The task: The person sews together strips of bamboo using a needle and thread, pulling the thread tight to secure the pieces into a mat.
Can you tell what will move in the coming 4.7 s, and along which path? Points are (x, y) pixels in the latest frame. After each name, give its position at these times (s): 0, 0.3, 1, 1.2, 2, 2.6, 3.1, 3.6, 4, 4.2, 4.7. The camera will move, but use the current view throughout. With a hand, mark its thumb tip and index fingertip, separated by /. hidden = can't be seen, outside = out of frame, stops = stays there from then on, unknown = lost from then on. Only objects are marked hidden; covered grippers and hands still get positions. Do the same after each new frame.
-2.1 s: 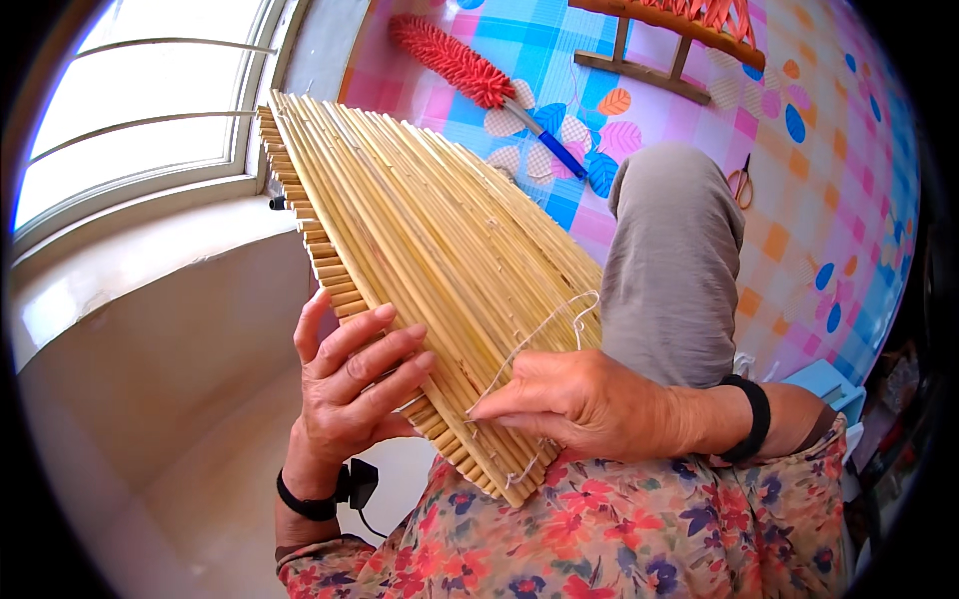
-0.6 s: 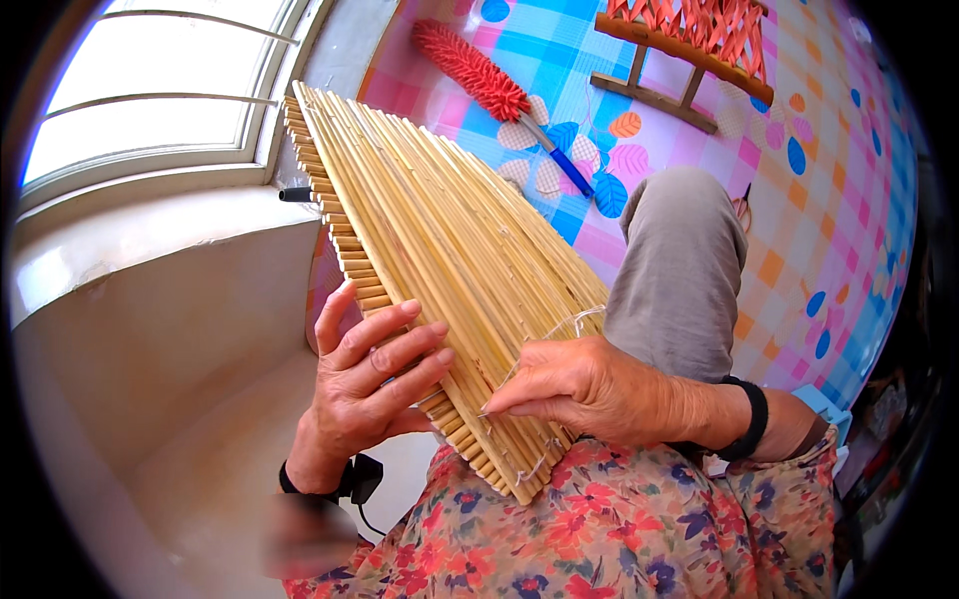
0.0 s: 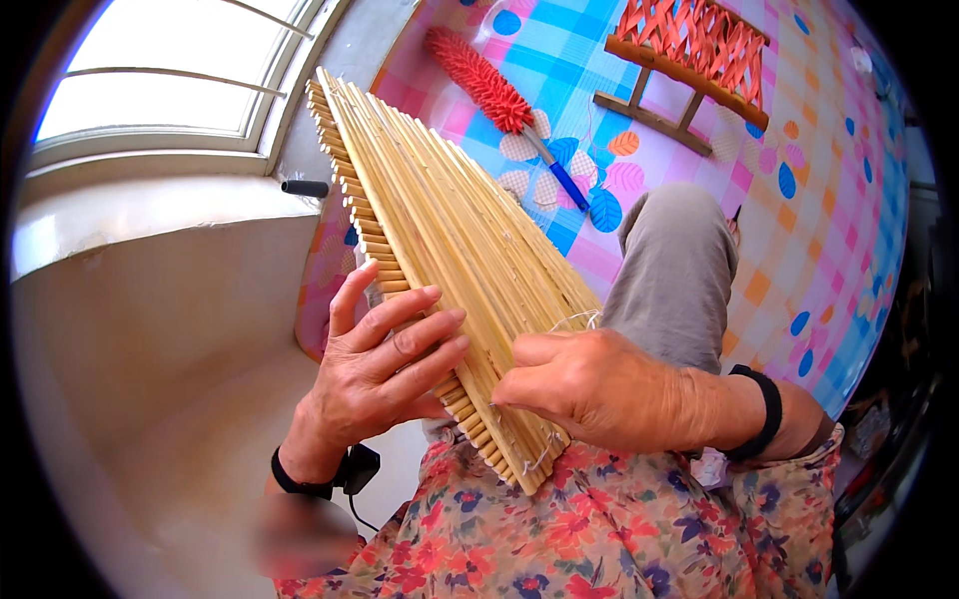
bamboo strip mat: (450, 270) (444, 262) (446, 246) (450, 245) (453, 210) (455, 186) (457, 170) (453, 174) (469, 177) (482, 178) (481, 179)
needle with white thread: (494, 403) (501, 399) (540, 376) (531, 387) (520, 394) (590, 336) hidden hidden hidden hidden (625, 335)
left hand: (468, 412)/(456, 341) (474, 401)/(470, 337) (485, 386)/(486, 340) (483, 385)/(482, 347) unknown
right hand: (533, 412)/(517, 400) (546, 407)/(529, 396) (590, 373)/(563, 364) (595, 388)/(563, 379) (579, 413)/(572, 397) (621, 355)/(593, 346) (700, 317)/(683, 309) (699, 342)/(682, 328) (696, 349)/(675, 331) (684, 349)/(662, 333) (646, 345)/(629, 333)

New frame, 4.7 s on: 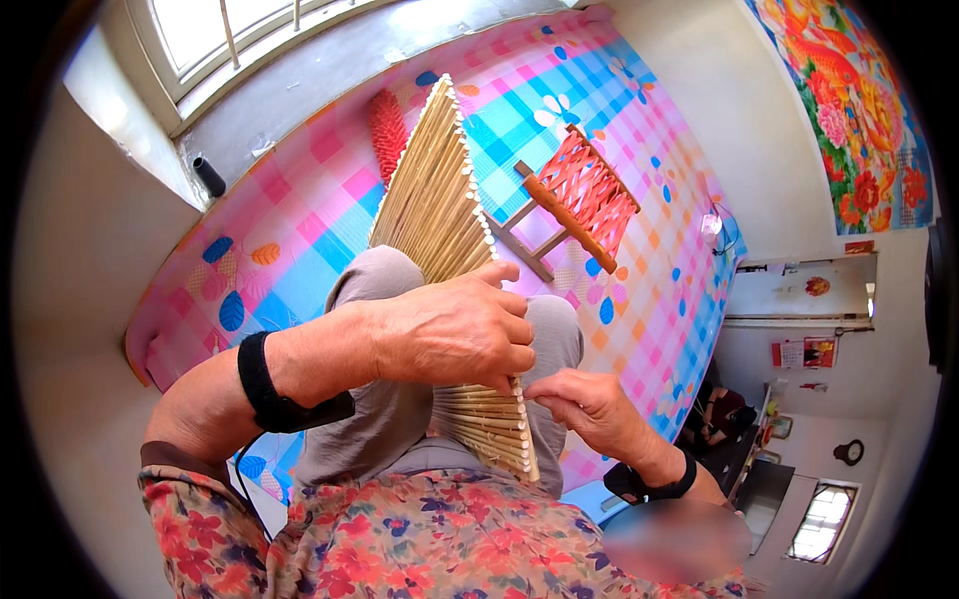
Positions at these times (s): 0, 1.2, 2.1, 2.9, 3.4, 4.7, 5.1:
bamboo strip mat: (450, 255) (443, 256) (442, 271) (562, 347) (520, 337) (554, 364) (552, 358)
needle with white thread: (524, 394) (523, 398) hidden hidden hidden (570, 421) (537, 436)
left hand: (501, 394)/(498, 368) (484, 407)/(488, 381) (455, 393)/(468, 371) (568, 329)/(566, 317) (547, 316)/(542, 305) (557, 389)/(563, 376) (550, 397)/(567, 382)
right hand: (541, 401)/(529, 392) (525, 410)/(519, 393) (557, 440)/(558, 427) (574, 372)/(559, 371) (557, 333)/(550, 329) (569, 434)/(596, 408) (528, 471)/(529, 461)

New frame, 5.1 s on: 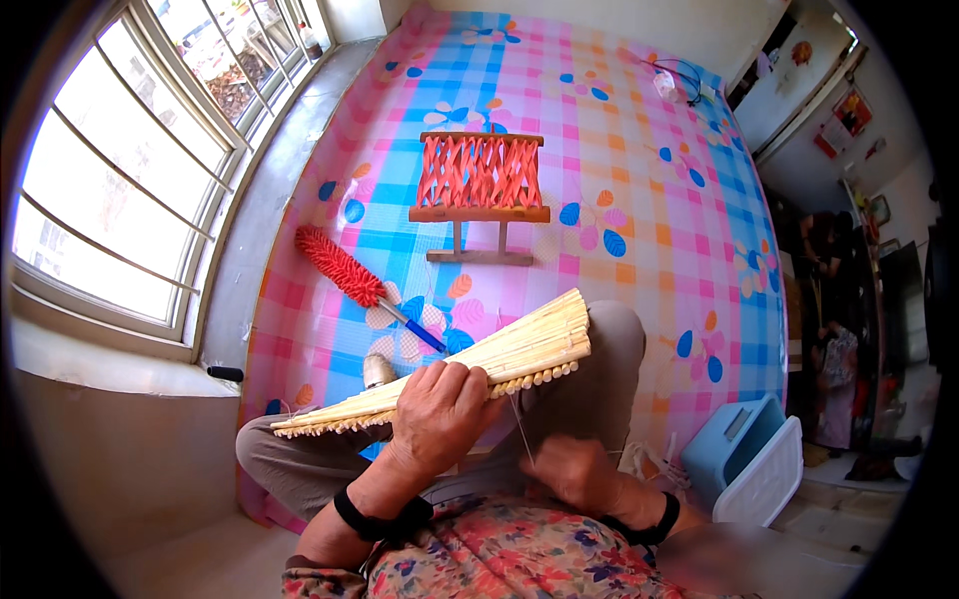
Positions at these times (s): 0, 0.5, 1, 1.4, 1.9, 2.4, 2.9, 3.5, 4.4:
bamboo strip mat: (457, 367) (461, 354) (501, 346) (474, 326) (426, 302) (428, 303) (439, 302) stops
needle with white thread: (524, 437) (512, 419) (523, 398) (622, 406) (708, 412) (761, 402) (805, 333) (794, 292) hidden
left hand: (492, 400)/(482, 382) (505, 352)/(500, 337) (498, 341)/(496, 322) (463, 304)/(459, 286) (401, 259)/(393, 245) (410, 259)/(404, 246) (423, 261)/(414, 249) (421, 281)/(417, 262) (431, 280)/(430, 270)
right hand: (532, 475)/(526, 466) (503, 491)/(508, 477) (463, 475)/(494, 471) (634, 422)/(622, 437) (718, 420)/(713, 421) (767, 395)/(764, 398) (827, 345)/(825, 340) (828, 266)/(820, 245) (473, 303)/(463, 281)

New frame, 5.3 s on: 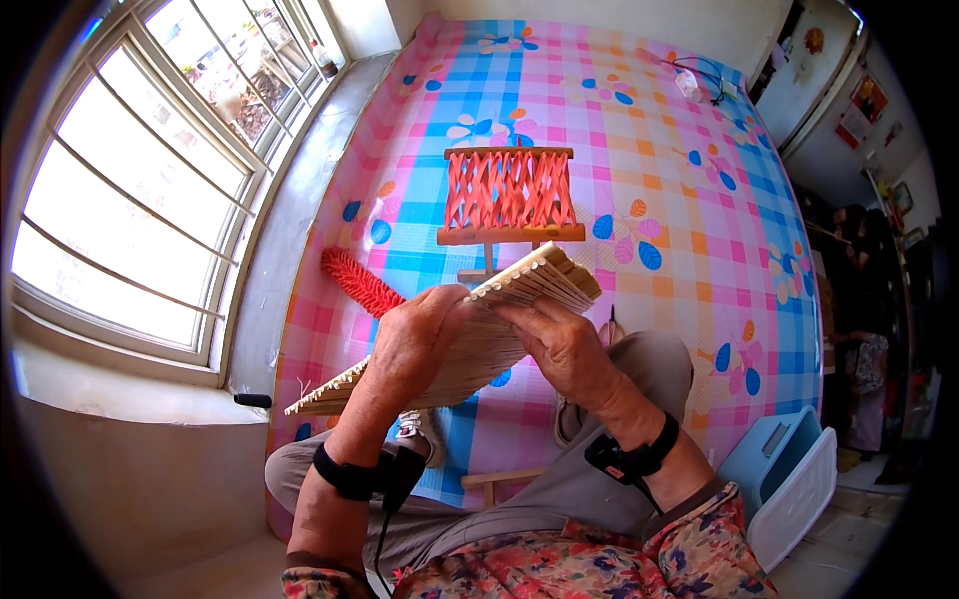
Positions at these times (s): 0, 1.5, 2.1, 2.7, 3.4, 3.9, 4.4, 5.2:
bamboo strip mat: (468, 338) (508, 418) stops
left hand: (466, 307)/(463, 297) (525, 474)/(517, 451) (535, 481)/(517, 458) (550, 485)/(529, 468) (550, 502)/(528, 470) (553, 508)/(528, 474) (551, 504)/(529, 474) (553, 497)/(529, 467)
right hand: (517, 332)/(501, 307) (566, 486)/(558, 467) (580, 503)/(565, 486) (597, 508)/(589, 492) (592, 513)/(588, 499) (584, 516)/(579, 499) (583, 507)/(580, 490) (588, 500)/(584, 501)

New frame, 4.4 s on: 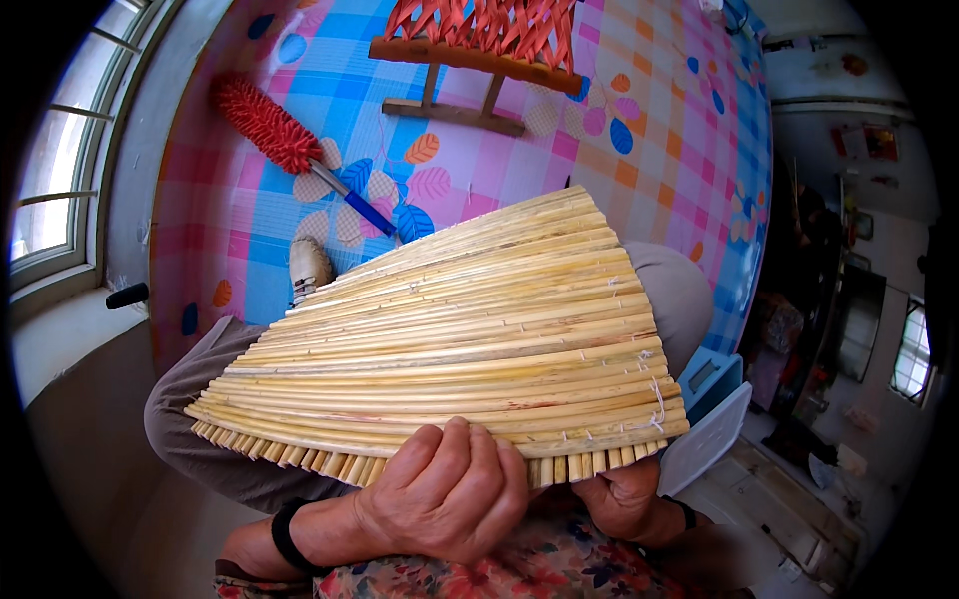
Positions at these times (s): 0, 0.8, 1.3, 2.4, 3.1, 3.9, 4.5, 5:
bamboo strip mat: (468, 341) (474, 339) (480, 344) (482, 343) (483, 344) (483, 350) (492, 343) (484, 341)
left hand: (527, 477)/(503, 443) (531, 469)/(504, 434) (526, 454)/(508, 427) (521, 447)/(500, 421) (526, 441)/(500, 426) (522, 425)/(506, 412) (516, 422)/(505, 410) (528, 441)/(507, 424)
right hand: (559, 472)/(555, 448) (564, 463)/(556, 459) (559, 447)/(553, 428) (554, 442)/(544, 418) (558, 450)/(545, 430) (555, 430)/(546, 410) (551, 437)/(542, 412) (553, 443)/(542, 438)

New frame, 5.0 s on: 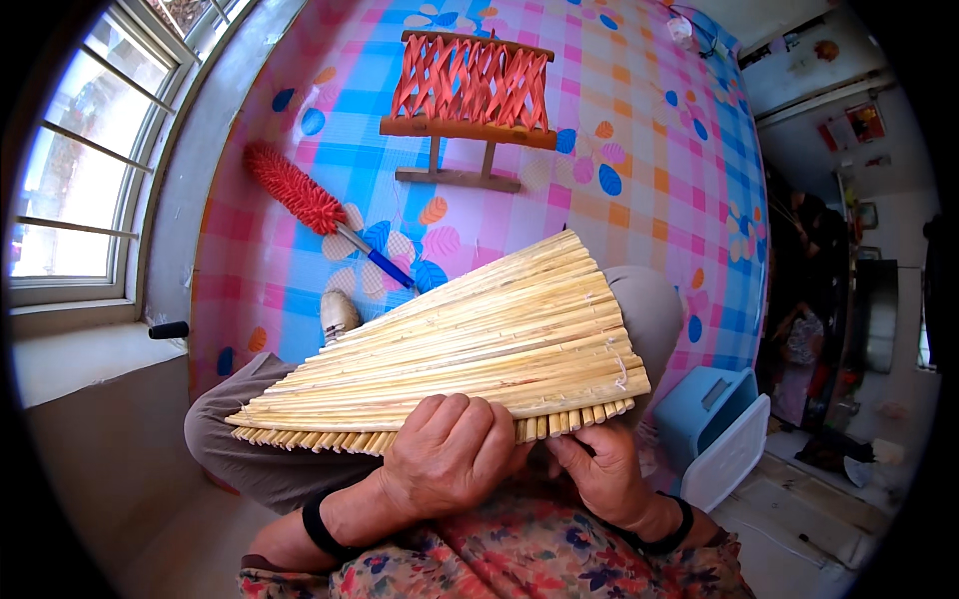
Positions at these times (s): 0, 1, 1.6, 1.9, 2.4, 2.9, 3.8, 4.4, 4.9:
bamboo strip mat: (477, 347) (473, 343) (471, 345) (466, 346) (460, 350) (466, 350) (359, 417) (332, 428) (318, 435)
left hand: (520, 431)/(498, 413) (522, 453)/(503, 416) (518, 423)/(505, 398) (521, 415)/(511, 397) (523, 408)/(512, 396) (526, 394)/(510, 392) (361, 416)/(340, 404) (375, 467)/(353, 452) (392, 487)/(361, 467)
right hand: (546, 439)/(538, 437) (549, 444)/(543, 434) (564, 430)/(547, 429) (560, 411)/(548, 424) (559, 393)/(550, 396) (548, 372)/(540, 368) (432, 356)/(432, 353) (371, 437)/(396, 445) (343, 416)/(365, 426)

